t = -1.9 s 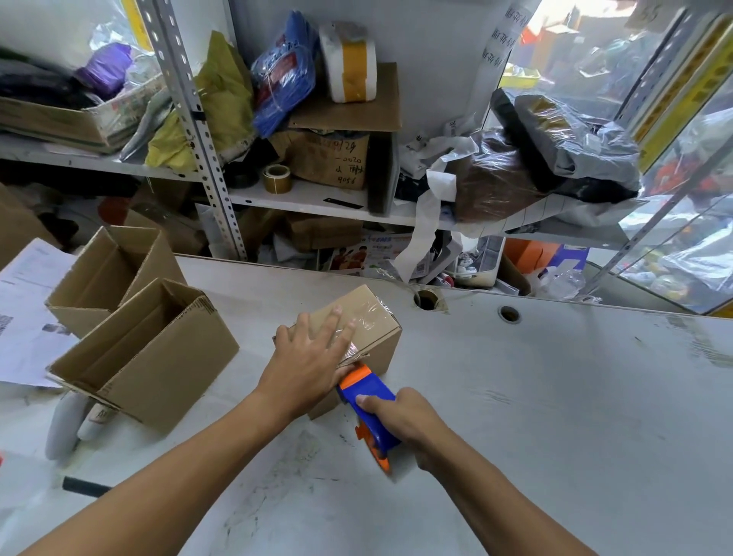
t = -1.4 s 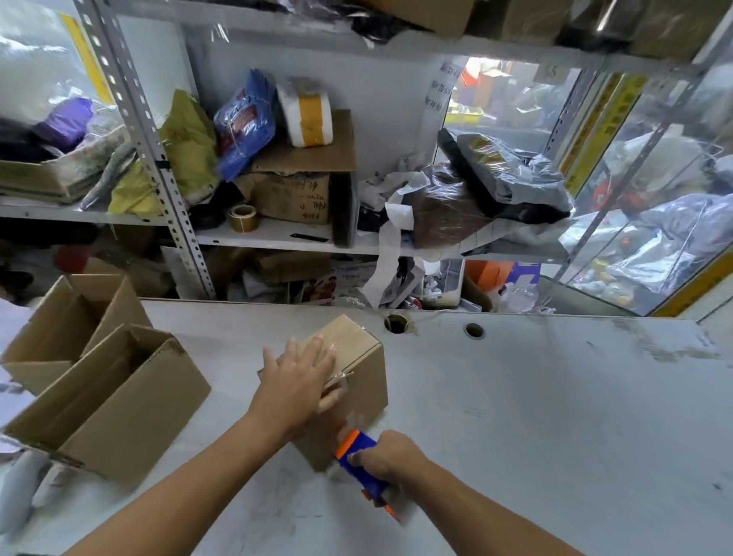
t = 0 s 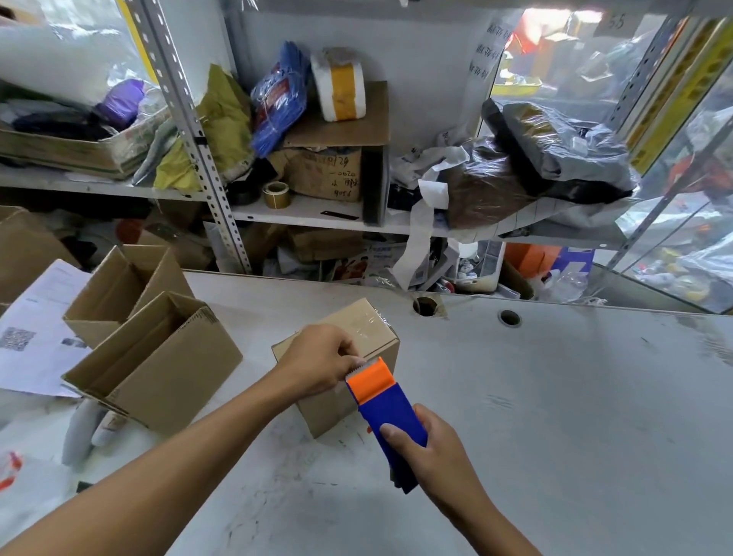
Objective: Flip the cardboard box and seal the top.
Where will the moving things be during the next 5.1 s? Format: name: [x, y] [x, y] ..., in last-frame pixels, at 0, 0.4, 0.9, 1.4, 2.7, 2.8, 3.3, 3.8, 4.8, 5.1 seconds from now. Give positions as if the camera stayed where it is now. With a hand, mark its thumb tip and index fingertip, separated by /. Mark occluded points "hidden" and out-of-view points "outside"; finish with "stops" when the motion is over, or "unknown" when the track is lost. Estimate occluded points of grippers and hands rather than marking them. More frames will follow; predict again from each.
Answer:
small taped cardboard box: [338, 365] [338, 365] [338, 363] [337, 362] [339, 363] [338, 363] [335, 367] [336, 358] [341, 346] [324, 355]
blue and orange tape gun: [387, 421] [396, 414] [396, 408] [391, 412] [383, 415] [380, 412] [383, 417] [398, 429] [407, 419] [406, 427]
left hand: [364, 355]/[357, 365] [351, 331]/[349, 331] [354, 328]/[342, 330] [349, 335]/[338, 315] [363, 377]/[360, 342] [362, 376]/[360, 342] [372, 365]/[358, 331] [367, 370]/[358, 337] [333, 306]/[329, 276] [276, 304]/[291, 325]
right hand: [380, 424]/[391, 430] [393, 413]/[401, 425] [392, 403]/[396, 415] [386, 406]/[390, 415] [366, 405]/[387, 417] [364, 400]/[385, 408] [368, 403]/[387, 414] [384, 420]/[401, 435] [409, 388]/[419, 363] [377, 396]/[402, 305]

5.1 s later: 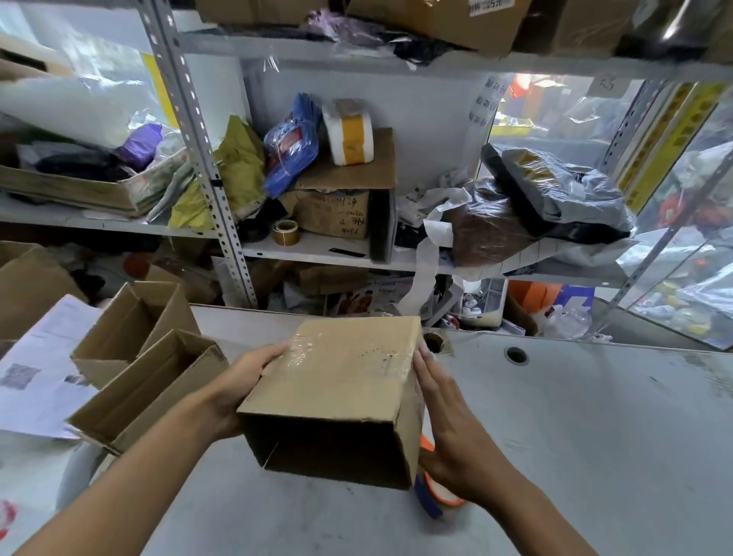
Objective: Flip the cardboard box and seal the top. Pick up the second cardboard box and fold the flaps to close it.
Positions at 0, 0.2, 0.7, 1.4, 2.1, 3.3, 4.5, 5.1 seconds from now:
small taped cardboard box: [338, 399] [337, 367] [368, 351] [340, 343] [347, 349] [286, 316] [285, 322] [285, 322]
small brown cardboard box: [149, 390] [149, 390] [149, 390] [149, 390] [149, 390] [149, 390] [427, 379] [439, 371]
left hand: [290, 345]/[304, 366] [279, 349]/[305, 384] [293, 339]/[322, 330] [380, 431]/[358, 348] [332, 370]/[286, 297] [267, 326]/[233, 316] [379, 338]/[349, 282] [434, 418]/[389, 313]
right hand: [392, 443]/[417, 350] [390, 401]/[419, 323] [430, 340]/[411, 355] [339, 366]/[402, 329] [405, 363]/[388, 365] [307, 336]/[323, 315] [473, 383]/[459, 377] [480, 392]/[516, 355]

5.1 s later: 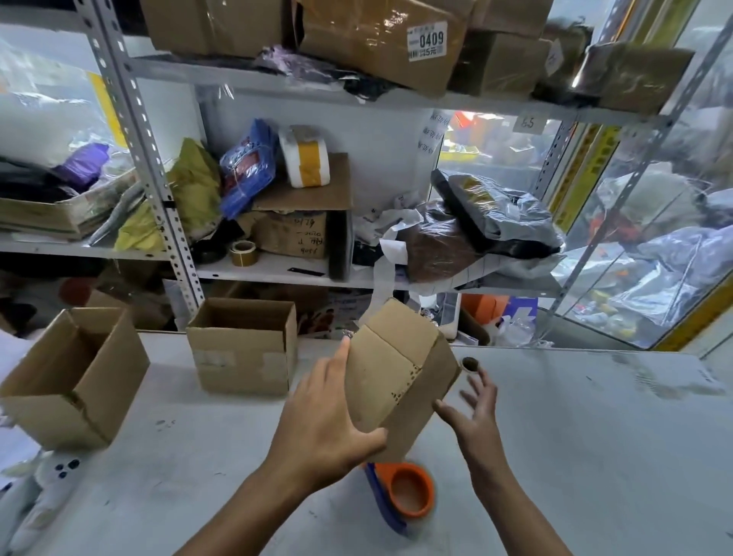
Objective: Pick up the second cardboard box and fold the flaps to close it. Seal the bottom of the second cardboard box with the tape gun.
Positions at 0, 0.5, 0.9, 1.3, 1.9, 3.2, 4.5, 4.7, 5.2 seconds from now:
small brown cardboard box: [392, 381] [384, 437] [360, 430] [283, 431] [351, 425] stops
blue and orange tape gun: [399, 491] [399, 491] [399, 491] [376, 473] [435, 451] [403, 482] [395, 492] [391, 493] [398, 502]
left hand: [389, 428]/[344, 328] [356, 409]/[359, 350] [335, 410]/[339, 352] [276, 430]/[267, 375] [356, 428]/[344, 372] [360, 385]/[357, 389] [371, 432]/[366, 397] [368, 429]/[363, 398] [370, 429]/[363, 403]
right hand: [433, 399]/[465, 362] [412, 414]/[407, 399] [392, 417]/[374, 398] [359, 503]/[387, 493] [433, 475]/[431, 462] [396, 485]/[393, 488] [386, 496]/[386, 500] [383, 498]/[381, 501] [394, 495]/[391, 524]

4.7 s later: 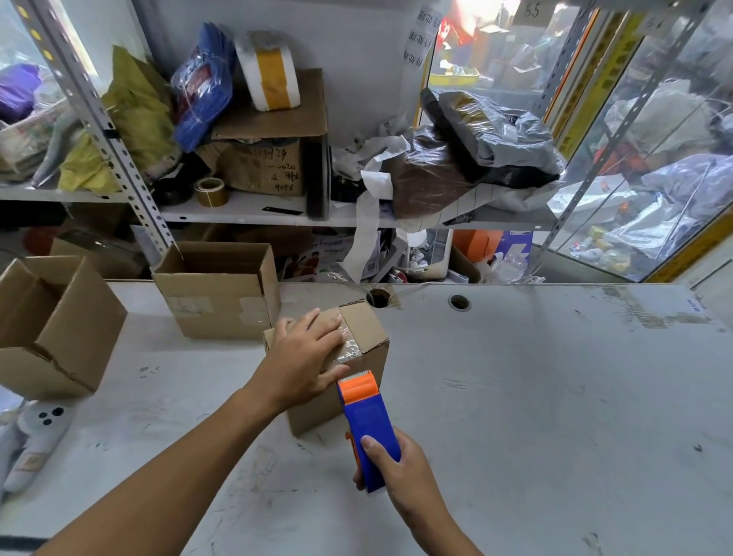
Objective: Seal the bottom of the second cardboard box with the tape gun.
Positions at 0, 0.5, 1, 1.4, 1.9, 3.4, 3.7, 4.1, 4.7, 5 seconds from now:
small brown cardboard box: [329, 366] [329, 366] [328, 370] [323, 361] [317, 375] [329, 369] stops
blue and orange tape gun: [369, 428] [375, 437] [366, 407] [375, 407] [374, 416] [348, 418] [348, 419] [355, 433] [356, 491] [373, 431]
left hand: [348, 369]/[343, 338] [349, 368]/[343, 344] [348, 373]/[345, 344] [353, 375]/[343, 340] [364, 333]/[363, 358] [325, 351]/[329, 338] [313, 386]/[322, 334] [341, 371]/[326, 342] [334, 378]/[326, 347] [335, 384]/[327, 344]
right hand: [361, 432]/[361, 435] [373, 430]/[370, 455] [366, 394]/[376, 411] [366, 398]/[383, 408] [373, 430]/[382, 429] [348, 416]/[344, 424] [350, 423]/[347, 430] [357, 426]/[355, 446] [341, 469]/[359, 480] [368, 421]/[382, 441]

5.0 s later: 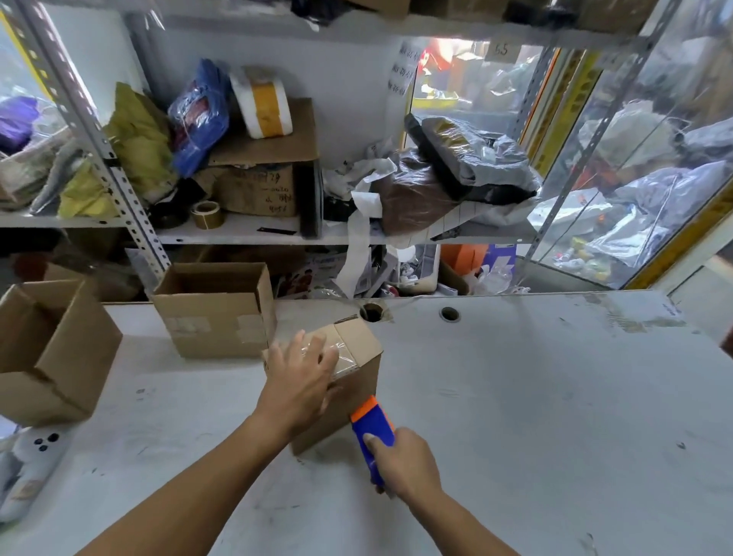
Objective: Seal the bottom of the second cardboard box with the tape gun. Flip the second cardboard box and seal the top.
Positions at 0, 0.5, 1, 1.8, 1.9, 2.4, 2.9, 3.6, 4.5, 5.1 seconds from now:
small brown cardboard box: [325, 382] [313, 343] [297, 361] [284, 408] [289, 400] [284, 397] [279, 400] [285, 405] [270, 387] [267, 395]
blue and orange tape gun: [373, 438] [398, 419] [348, 436] [348, 436] [348, 436] [348, 436] [348, 436] [348, 436] [347, 415] [294, 444]
left hand: [333, 397]/[325, 358] [291, 345]/[256, 308] [265, 384]/[246, 342] [297, 352]/[306, 337] [298, 350]/[302, 333] [302, 377]/[275, 328] [289, 378]/[254, 321] [251, 342]/[257, 310] [296, 379]/[283, 326] [299, 369]/[299, 372]
right hand: [367, 431]/[381, 451] [388, 442]/[395, 404] [332, 366]/[352, 321] [312, 338]/[318, 313] [307, 341]/[324, 312] [326, 359]/[324, 356] [317, 384]/[317, 355] [331, 370]/[339, 364] [367, 436]/[371, 428] [317, 442]/[322, 448]

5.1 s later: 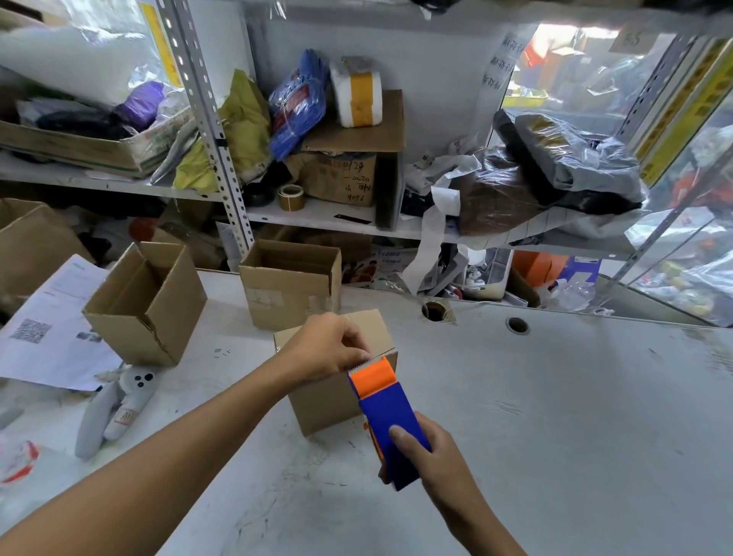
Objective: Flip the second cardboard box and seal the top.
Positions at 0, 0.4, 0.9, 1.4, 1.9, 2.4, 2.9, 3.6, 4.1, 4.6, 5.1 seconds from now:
blue and orange tape gun: [388, 421] [376, 430] [376, 443] [371, 434] [371, 443] [371, 452] [342, 428] [322, 507] [350, 444] [404, 421] [412, 427]
left hand: [370, 353]/[369, 356] [351, 335]/[347, 340] [344, 335]/[343, 337] [350, 363]/[349, 356] [349, 368]/[345, 356] [350, 376]/[344, 357] [343, 393]/[342, 361] [344, 387]/[340, 366] [346, 387]/[343, 359] [366, 342]/[368, 335] [363, 374]/[360, 388]
right hand: [384, 426]/[385, 434] [370, 422]/[369, 453] [367, 436]/[366, 464] [363, 430]/[359, 453] [366, 443]/[362, 465] [369, 445]/[365, 473] [354, 415]/[364, 434] [327, 471]/[341, 472] [389, 432]/[396, 456] [395, 420]/[396, 444] [381, 435]/[386, 448]

